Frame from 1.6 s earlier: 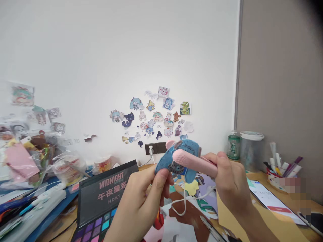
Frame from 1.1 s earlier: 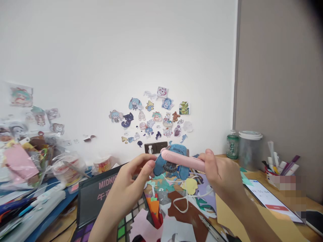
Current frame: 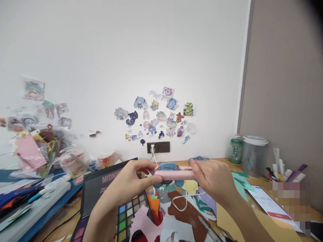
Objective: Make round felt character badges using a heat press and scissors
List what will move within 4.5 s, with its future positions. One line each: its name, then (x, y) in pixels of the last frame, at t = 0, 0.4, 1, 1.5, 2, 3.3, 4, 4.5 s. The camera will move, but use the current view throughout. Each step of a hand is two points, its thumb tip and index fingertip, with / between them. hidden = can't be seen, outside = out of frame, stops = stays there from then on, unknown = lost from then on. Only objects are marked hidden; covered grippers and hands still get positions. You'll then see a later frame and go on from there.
pink mini flat iron: (179, 175) (179, 174) (182, 166) (191, 175) (192, 174) (194, 184) (197, 186) (199, 185)
blue felt character cutout: (169, 176) (169, 175) (170, 168) (165, 172) (167, 177) (175, 192) (177, 190) (179, 190)
left hand: (163, 176)/(160, 176) (165, 174)/(162, 175) (168, 174)/(169, 176) (165, 179)/(166, 191) (167, 181)/(172, 186) (169, 198)/(173, 200) (171, 198)/(175, 204) (171, 205)/(187, 192)
right hand: (192, 162)/(195, 175) (191, 162)/(194, 176) (188, 165)/(194, 176) (200, 158)/(197, 179) (204, 156)/(195, 175) (211, 163)/(201, 177) (214, 164)/(201, 176) (217, 164)/(204, 177)

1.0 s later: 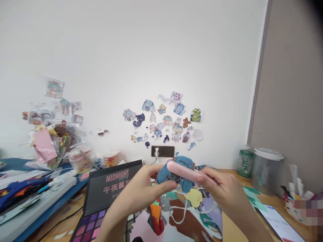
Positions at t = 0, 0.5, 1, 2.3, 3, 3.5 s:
pink mini flat iron: (190, 175) (198, 186) (200, 185) (202, 195) (205, 198) (208, 197)
blue felt character cutout: (177, 175) (173, 179) (175, 185) (182, 202) (184, 199) (186, 200)
left hand: (176, 182)/(176, 184) (173, 187)/(173, 200) (175, 190)/(180, 196) (177, 208)/(180, 211) (179, 208)/(183, 215) (179, 216)/(197, 204)
right hand: (197, 174)/(201, 187) (209, 168)/(205, 191) (214, 167)/(203, 186) (222, 175)/(209, 189) (226, 177)/(210, 188) (229, 177)/(213, 189)

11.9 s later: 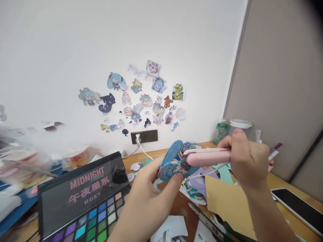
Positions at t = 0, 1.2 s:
right hand: (236, 132)/(220, 153) (235, 136)/(215, 147)

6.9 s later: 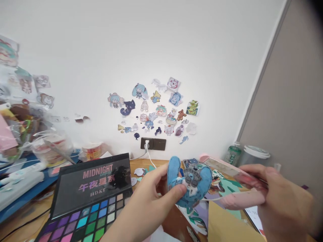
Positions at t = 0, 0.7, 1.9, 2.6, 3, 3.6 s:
pink mini flat iron: (241, 187) (230, 189) (216, 170) (245, 183) (258, 184) (273, 194)
blue felt character cutout: (189, 182) (189, 192) (185, 185) (191, 188) (197, 200) (220, 208)
left hand: (189, 183)/(191, 175) (190, 195)/(190, 199) (192, 181)/(185, 177) (197, 188)/(186, 185) (191, 199)/(192, 178) (195, 200)/(207, 195)
right hand: (259, 175)/(241, 170) (251, 163)/(243, 184) (232, 161)/(218, 168) (211, 191)/(208, 169) (212, 188)/(211, 175) (221, 202)/(220, 183)

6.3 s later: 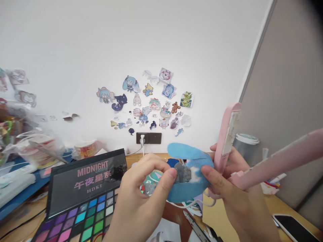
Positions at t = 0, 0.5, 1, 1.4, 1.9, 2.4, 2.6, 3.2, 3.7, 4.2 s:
pink mini flat iron: (245, 160) (247, 159) (243, 159) (241, 157) (245, 157) (210, 157) (199, 158) (204, 161) (204, 165) (202, 165)
blue felt character cutout: (189, 173) (190, 171) (186, 171) (187, 171) (186, 167) (162, 162) (164, 165) stops
left hand: (172, 169)/(172, 181) (173, 168)/(173, 179) (178, 171)/(177, 179) (180, 171)/(180, 178) (183, 171)/(182, 167) (159, 157)/(158, 154) (162, 158)/(161, 154) (165, 158)/(164, 159) (165, 161)/(165, 162) (163, 161)/(165, 161)

